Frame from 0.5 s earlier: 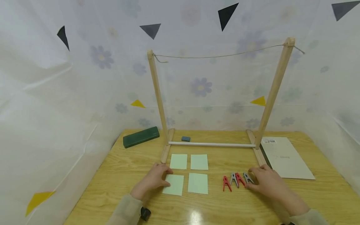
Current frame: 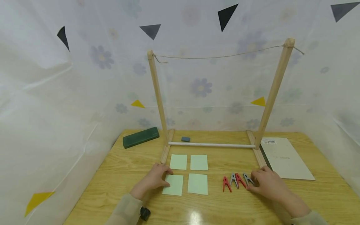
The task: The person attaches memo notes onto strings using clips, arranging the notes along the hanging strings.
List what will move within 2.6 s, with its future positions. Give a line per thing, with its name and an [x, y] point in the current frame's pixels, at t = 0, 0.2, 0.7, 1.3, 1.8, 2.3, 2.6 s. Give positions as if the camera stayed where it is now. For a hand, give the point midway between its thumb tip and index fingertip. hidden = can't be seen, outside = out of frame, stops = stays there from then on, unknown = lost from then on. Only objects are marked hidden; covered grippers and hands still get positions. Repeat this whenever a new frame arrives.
light green memo note: [173, 185] [173, 185] [173, 186] [172, 181] [171, 174] [174, 164] [175, 156]
gray clip: [247, 179] [248, 179] [248, 176] [249, 168] [247, 159] [244, 149] [243, 142]
left hand: [172, 181] [172, 181] [173, 180] [170, 176] [170, 168] [173, 157] [175, 152]
right hand: [251, 187] [251, 188] [254, 183] [255, 174] [252, 165] [251, 154] [249, 146]

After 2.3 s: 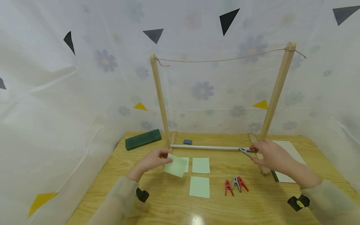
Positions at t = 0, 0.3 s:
light green memo note: [175, 166] [177, 158]
right hand: [253, 157] [251, 149]

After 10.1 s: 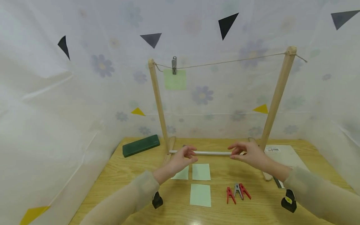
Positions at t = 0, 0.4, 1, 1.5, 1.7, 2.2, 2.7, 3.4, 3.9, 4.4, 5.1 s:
light green memo note: [200, 195] [200, 195] [200, 195] [200, 195] [200, 195] [200, 195] [200, 195] [200, 194] [198, 191] [195, 187] [195, 180]
red clip: [245, 191] [245, 191] [245, 191] [245, 191] [245, 191] [243, 189] [244, 190] [246, 189] [247, 186] [250, 179] [251, 167]
left hand: [200, 154] [201, 163] [201, 175] [201, 186] [201, 189] [201, 192] [201, 192] [202, 191] [199, 187] [197, 180] [197, 174]
right hand: [232, 153] [233, 164] [239, 176] [241, 184] [241, 186] [240, 189] [241, 190] [244, 190] [246, 187] [248, 181] [250, 170]

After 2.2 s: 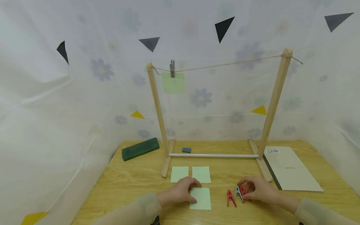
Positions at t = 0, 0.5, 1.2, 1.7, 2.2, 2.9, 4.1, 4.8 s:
light green memo note: [200, 198] [200, 197] [200, 197] [198, 194] [195, 189] [195, 183] [195, 166] [197, 156]
red clip: [244, 191] [244, 192] [246, 191] [248, 188] [250, 181] [250, 169] [244, 150] [243, 137]
left hand: [201, 195] [201, 194] [202, 194] [199, 190] [197, 183] [196, 176] [195, 162] [196, 153]
right hand: [240, 192] [242, 192] [244, 192] [246, 189] [248, 182] [250, 172] [246, 152] [248, 138]

